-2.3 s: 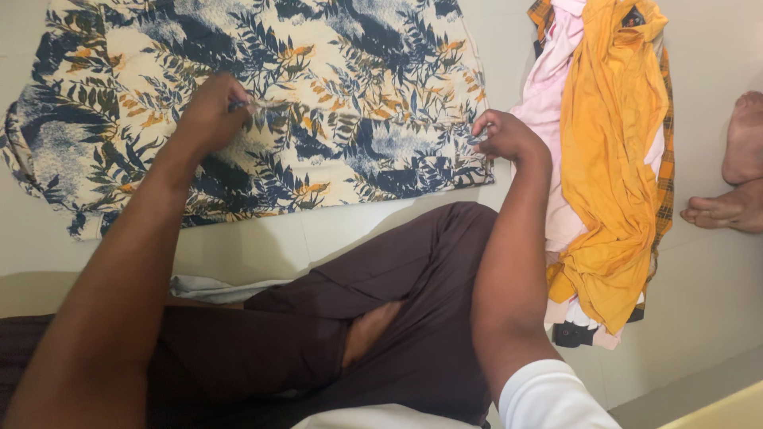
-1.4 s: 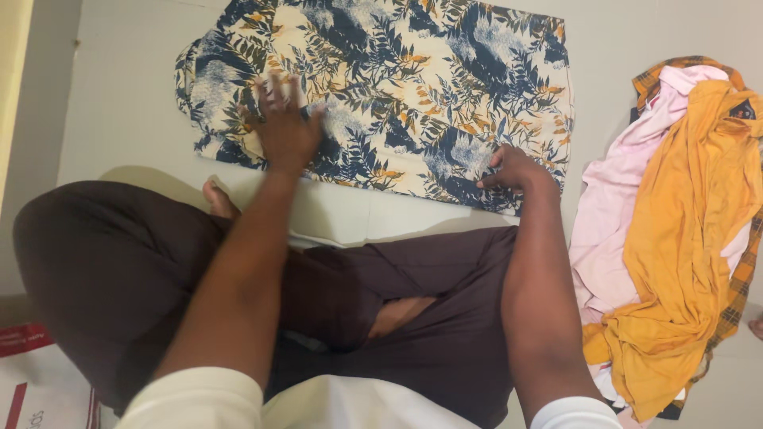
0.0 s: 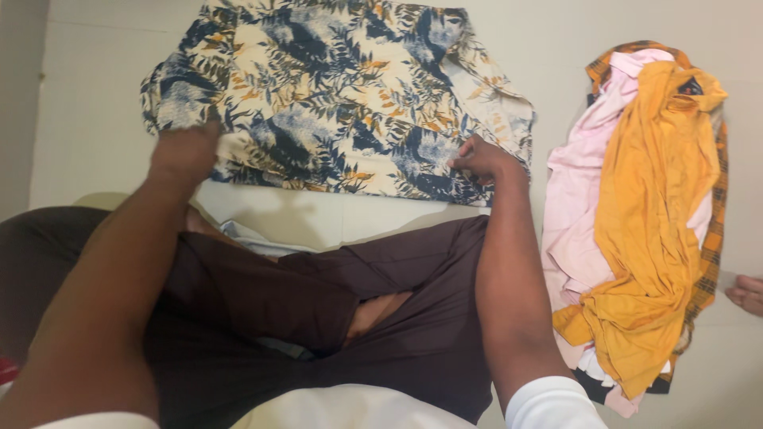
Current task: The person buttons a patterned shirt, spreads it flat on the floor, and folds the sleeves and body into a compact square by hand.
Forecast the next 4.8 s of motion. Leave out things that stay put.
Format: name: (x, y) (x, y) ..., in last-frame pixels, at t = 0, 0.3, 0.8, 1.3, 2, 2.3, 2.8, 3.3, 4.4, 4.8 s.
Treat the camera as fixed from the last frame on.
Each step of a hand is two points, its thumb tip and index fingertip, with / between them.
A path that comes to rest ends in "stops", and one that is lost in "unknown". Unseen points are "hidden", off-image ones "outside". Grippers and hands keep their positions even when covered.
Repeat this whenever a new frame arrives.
blue and cream leaf-patterned shirt: (334, 98) (332, 97) (334, 93) (336, 87) (343, 80) (338, 80) (345, 72) (342, 86) stops
left hand: (209, 147)/(206, 136) (189, 153)/(173, 126) (303, 140)/(283, 109) (344, 121)/(335, 87) (343, 121)/(334, 85) (344, 121)/(336, 85) (344, 119)/(336, 82) (305, 114)/(284, 83) (235, 97)/(198, 76) (243, 106)/(203, 84)
right hand: (448, 165)/(466, 155) (451, 161)/(468, 151) (452, 166)/(467, 155) (430, 129)/(438, 117) (546, 28)/(568, 5) (486, 87)/(498, 61) (508, 123)/(532, 94) (456, 146)/(470, 110) (457, 144)/(472, 108) (462, 149)/(477, 115)

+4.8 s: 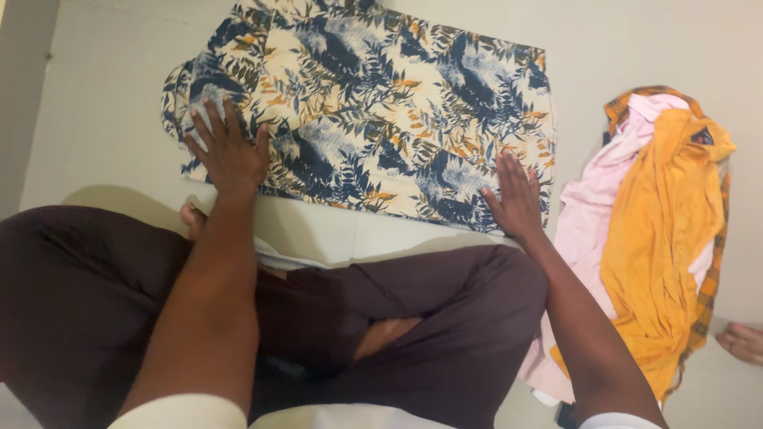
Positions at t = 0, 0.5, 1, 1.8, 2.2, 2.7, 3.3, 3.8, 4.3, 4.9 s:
blue and cream leaf-patterned shirt: (370, 117) (370, 132) (377, 126) (375, 133) (373, 132) (372, 124) (367, 119) (357, 110) (357, 130) (366, 165)
left hand: (264, 126)/(224, 99) (346, 147)/(328, 110) (369, 161)/(361, 121) (363, 157)/(351, 116) (329, 69)/(308, 31) (331, 66)/(304, 27) (325, 57)/(296, 17) outside outside (231, 86)/(233, 94)
right hand: (483, 189)/(501, 156) (445, 169)/(461, 141) (452, 153)/(464, 120) (420, 121)/(434, 88) (392, 114)/(391, 78) (452, 94)/(482, 60) (552, 82)/(571, 67) (527, 44)/(532, 16) (546, 84)/(540, 78) (529, 175)/(528, 170)

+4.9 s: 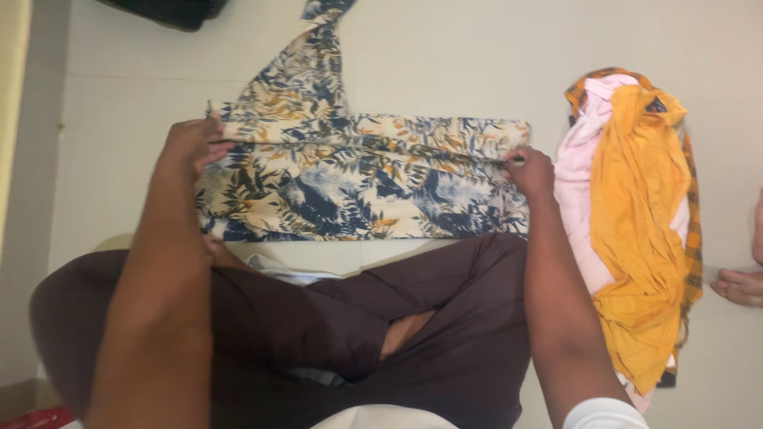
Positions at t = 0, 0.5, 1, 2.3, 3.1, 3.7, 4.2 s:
left hand: (217, 121)/(219, 128) (218, 122)/(199, 91) (216, 136)/(222, 113) (226, 146)/(233, 120) (219, 143)/(230, 119) (225, 152)/(230, 128) (218, 156)/(220, 129)
right hand: (510, 165)/(507, 159) (519, 167)/(522, 161) (519, 183)/(519, 176) (515, 175)/(531, 186) (517, 177)/(520, 163) (528, 173)/(533, 136) (529, 168)/(535, 143)

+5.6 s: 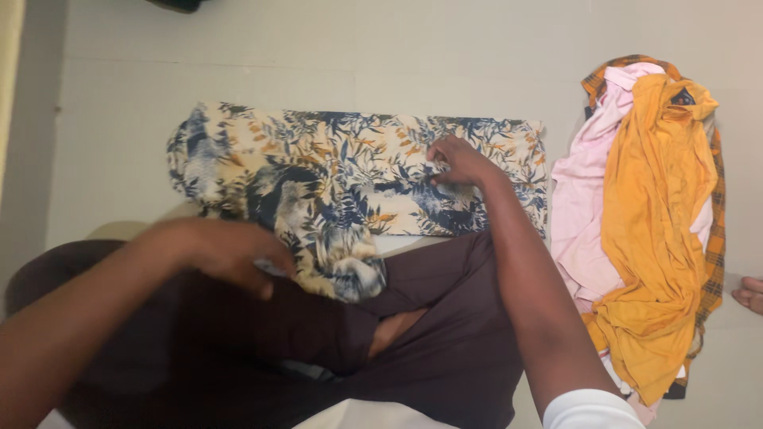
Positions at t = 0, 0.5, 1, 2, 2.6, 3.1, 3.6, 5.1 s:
blue and cream leaf-patterned shirt: (358, 176) (354, 171) (355, 173) (373, 169) (369, 166) (343, 160) (349, 154) (344, 132)
left hand: (261, 285)/(283, 268) (215, 111)/(203, 117) (221, 108)/(214, 108) (152, 80)/(150, 74) (203, 90)/(190, 88) (208, 103)/(180, 78) (276, 114)/(254, 79) (271, 104)/(244, 71)
right hand: (431, 182)/(430, 159) (547, 157)/(547, 160) (531, 149)/(537, 152) (527, 153)/(536, 137) (525, 160)/(530, 144) (531, 158)/(539, 154) (377, 133)/(387, 94) (525, 139)/(527, 135)

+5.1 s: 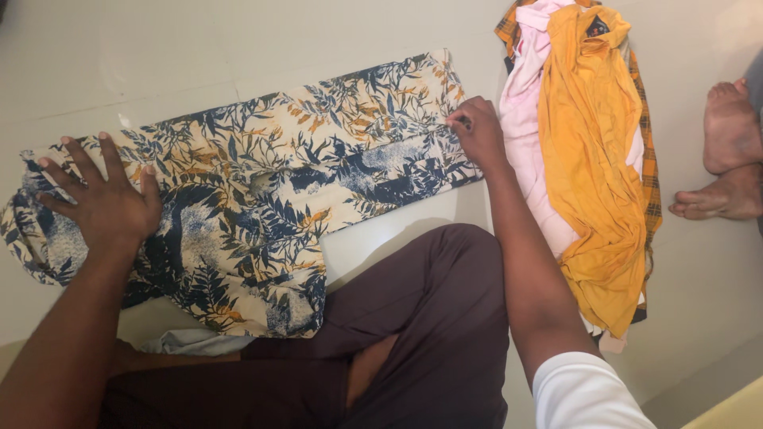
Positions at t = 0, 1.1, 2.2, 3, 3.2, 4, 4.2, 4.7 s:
blue and cream leaf-patterned shirt: (250, 176) (292, 169) (279, 194) (279, 169) (266, 176) stops
left hand: (149, 170)/(102, 139) (164, 158)/(116, 126) (1, 156)/outside (166, 168)/(148, 160) (158, 182)/(143, 169) (124, 171)/(118, 155) (129, 172)/(118, 154) (105, 172)/(106, 171)
right hand: (450, 126)/(451, 122) (399, 130)/(407, 108) (321, 263)/(315, 244) (429, 95)/(434, 81) (436, 98)/(443, 82) (460, 65)/(463, 60) (447, 78)/(455, 72) (452, 81)/(460, 64)

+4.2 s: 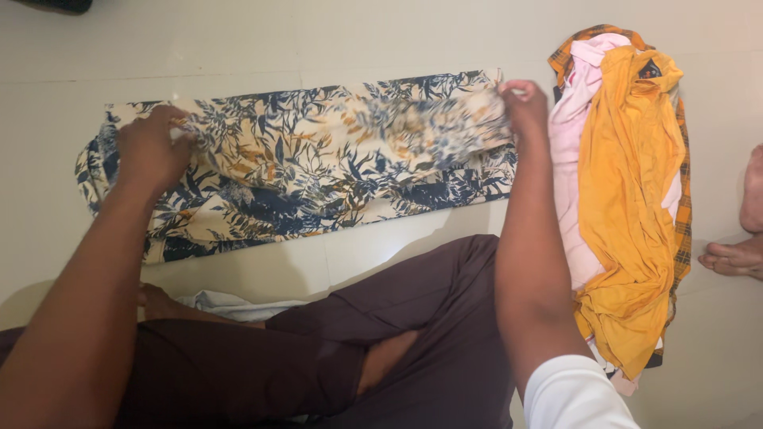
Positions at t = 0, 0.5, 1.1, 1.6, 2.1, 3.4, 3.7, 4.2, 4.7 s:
blue and cream leaf-patterned shirt: (308, 160) (308, 159) (310, 159) (331, 160) (336, 153) (304, 162) (306, 160) (301, 159) (325, 151)
left hand: (191, 137)/(184, 119) (168, 134)/(168, 133) (148, 136)/(159, 122) (118, 121)/(121, 103) (168, 117)/(156, 123) (233, 157)/(225, 164) (266, 172)/(258, 179) (255, 177)/(221, 178) (344, 138)/(317, 100)
right hand: (499, 92)/(507, 86) (502, 95)/(513, 80) (509, 104)/(514, 91) (307, 216)/(304, 196) (379, 149)/(370, 149) (492, 91)/(499, 94) (490, 96)/(501, 90) (484, 89)/(493, 80) (366, 129)/(373, 89)

